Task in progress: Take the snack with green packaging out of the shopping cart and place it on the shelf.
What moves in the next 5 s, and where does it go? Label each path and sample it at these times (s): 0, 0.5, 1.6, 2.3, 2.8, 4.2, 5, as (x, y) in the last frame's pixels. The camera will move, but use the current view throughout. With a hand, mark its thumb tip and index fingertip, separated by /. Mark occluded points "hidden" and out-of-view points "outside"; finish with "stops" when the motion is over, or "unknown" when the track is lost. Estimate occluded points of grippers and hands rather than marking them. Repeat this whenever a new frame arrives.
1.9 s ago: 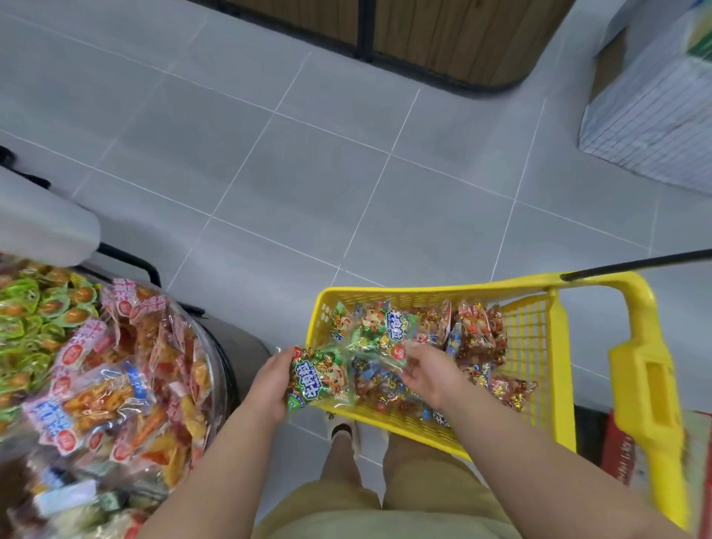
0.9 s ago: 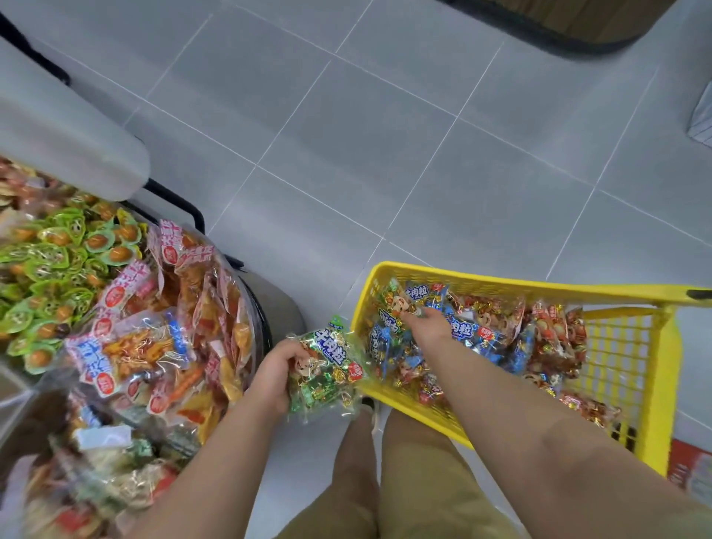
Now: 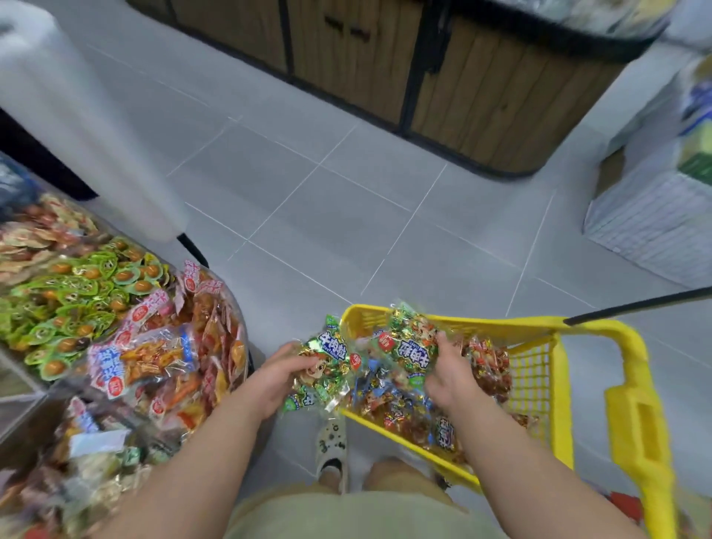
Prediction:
green snack packet: (309, 391) (301, 517) outside outside outside hidden hidden
green snack packet: (328, 358) (306, 458) outside outside outside hidden outside
green snack packet: (407, 342) (368, 454) outside outside outside outside hidden
left hand: (323, 367)/(317, 348) (285, 462)/(291, 458) outside outside unknown
right hand: (435, 332)/(432, 341) (375, 458)/(383, 407) outside outside outside outside unknown

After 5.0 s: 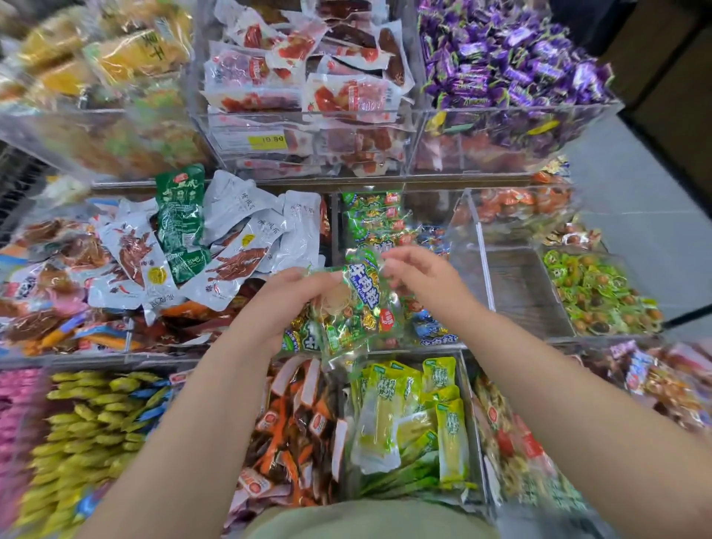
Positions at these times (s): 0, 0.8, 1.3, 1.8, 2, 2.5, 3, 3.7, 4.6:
green snack packet: (300, 331) (312, 310) (307, 310) (314, 308) (313, 305) (372, 310) (392, 308) (397, 307) (380, 311)
green snack packet: (354, 302) (375, 313) (380, 304) (386, 307) (382, 302) hidden hidden hidden hidden
left hand: (347, 269)/(329, 273) (300, 258)/(281, 251) (293, 272)/(292, 272) (301, 273)/(294, 269) (301, 262)/(291, 251) (379, 268)/(382, 271) (413, 320)/(394, 294) (394, 324)/(388, 275) (385, 334)/(391, 240)
right hand: (383, 262)/(377, 258) (364, 307)/(356, 291) (368, 312)/(408, 250) (376, 310)/(429, 259) (371, 300)/(413, 261) (400, 317)/(428, 269) (432, 304)/(432, 292) (398, 291)/(408, 289) (407, 220)/(409, 219)

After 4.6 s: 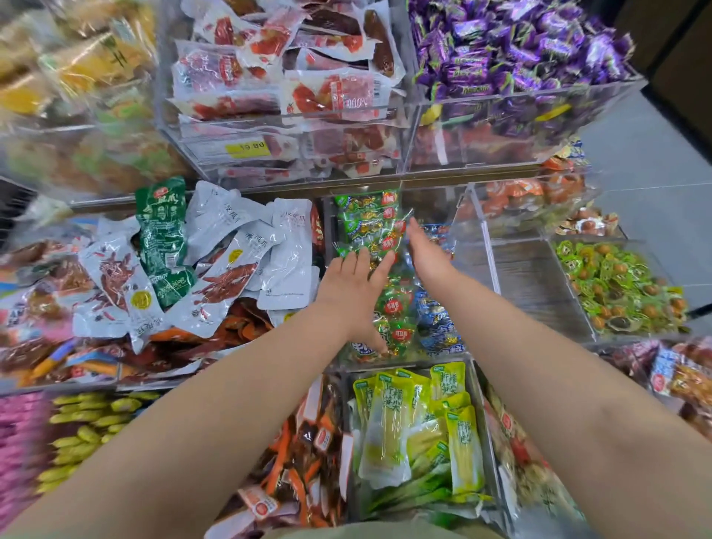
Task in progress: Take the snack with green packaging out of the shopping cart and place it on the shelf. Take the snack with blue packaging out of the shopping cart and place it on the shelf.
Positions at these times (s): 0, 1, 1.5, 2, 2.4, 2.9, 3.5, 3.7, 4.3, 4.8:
left hand: (388, 348)/(389, 246) (387, 345)/(395, 242) (461, 330)/(454, 332) (475, 533)/outside outside outside outside outside outside outside
right hand: (406, 223)/(409, 219) (423, 223)/(412, 234) (481, 310)/(469, 308) outside outside outside outside outside outside outside

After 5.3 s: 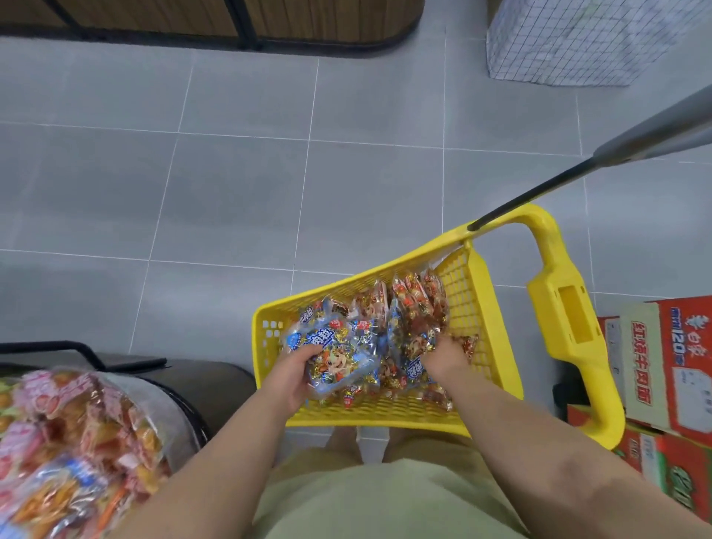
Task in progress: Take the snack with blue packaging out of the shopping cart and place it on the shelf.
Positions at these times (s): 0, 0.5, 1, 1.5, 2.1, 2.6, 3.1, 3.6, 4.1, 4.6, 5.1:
blue snack packet: (334, 356) (314, 379) (314, 356) hidden hidden hidden hidden hidden hidden hidden hidden
blue snack packet: (416, 358) (423, 349) (349, 365) (305, 384) (301, 374) (297, 383) hidden hidden hidden hidden hidden
blue snack packet: (394, 328) (394, 328) (394, 328) (390, 321) (415, 309) (337, 385) (289, 402) (260, 406) (258, 415) (200, 532) outside
blue snack packet: (350, 343) (350, 343) (350, 343) (350, 343) (350, 343) (348, 341) (346, 340) (353, 341) (365, 344) (303, 367) outside
left hand: (323, 351)/(330, 350) (304, 360)/(312, 362) (338, 350)/(344, 348) (303, 372)/(301, 369) (303, 358)/(300, 355) (310, 352)/(316, 349) (294, 406)/(297, 392) (262, 407)/(272, 400) (260, 409)/(270, 405) (212, 508)/(220, 501) outside
right hand: (425, 357)/(439, 338) (435, 343)/(441, 342) (361, 355)/(361, 355) (382, 336)/(396, 320) (433, 306)/(430, 307) (329, 346)/(344, 357) (341, 327)/(341, 324) (346, 346)/(374, 316) (369, 348)/(375, 348) (316, 401)/(320, 366) outside

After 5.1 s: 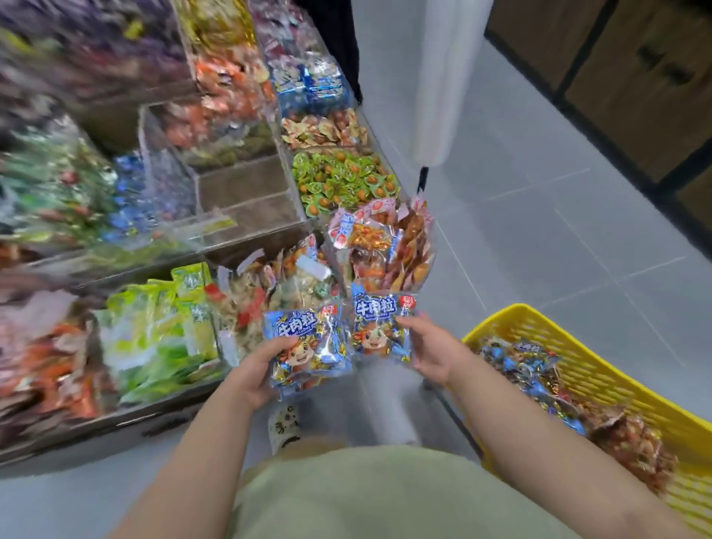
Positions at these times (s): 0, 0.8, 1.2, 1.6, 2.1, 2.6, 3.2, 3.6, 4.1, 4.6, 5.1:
blue snack packet: hidden hidden hidden hidden hidden hidden (15, 173) (6, 176) (5, 184) outside (9, 159)
blue snack packet: (306, 345) (8, 229) outside outside outside outside (43, 116) (107, 142) (116, 147) (112, 145) hidden
blue snack packet: (382, 323) (158, 206) (108, 137) (128, 147) (128, 144) (103, 132) hidden hidden hidden hidden hidden
left hand: (301, 344)/(310, 354) outside/(11, 235) outside outside outside outside outside/(15, 161) outside outside outside outside/(17, 162)
right hand: (396, 325)/(392, 308) (162, 203)/(169, 199) (104, 128)/(111, 115) (131, 139)/(126, 119) (143, 157)/(115, 142) (76, 129)/(82, 139) (39, 110)/(65, 111) (110, 138)/(107, 112) (140, 148)/(106, 121) (134, 154)/(86, 114) outside/(24, 111)

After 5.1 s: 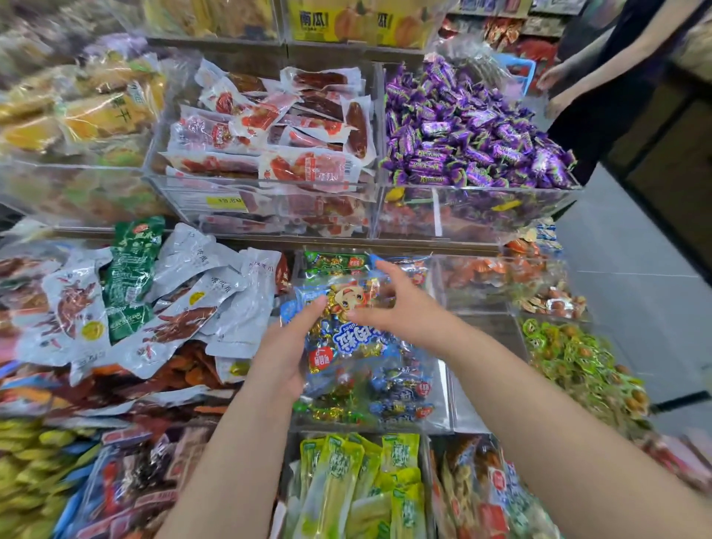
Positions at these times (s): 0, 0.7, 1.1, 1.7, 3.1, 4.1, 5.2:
blue snack packet: hidden (315, 344) (280, 332) (289, 326) (397, 296) (422, 337) hidden
blue snack packet: (347, 322) (432, 256) (394, 290) (391, 287) hidden hidden hidden
left hand: (328, 299)/(329, 308) (311, 308)/(283, 311) (269, 304)/(259, 300) (269, 310)/(274, 308) (390, 352)/(356, 281) (477, 431)/(482, 448) outside
right hand: (340, 309)/(366, 261) (428, 263)/(453, 254) (412, 293)/(392, 263) (401, 298)/(379, 261) (395, 338)/(386, 282) (497, 471)/(491, 463) outside

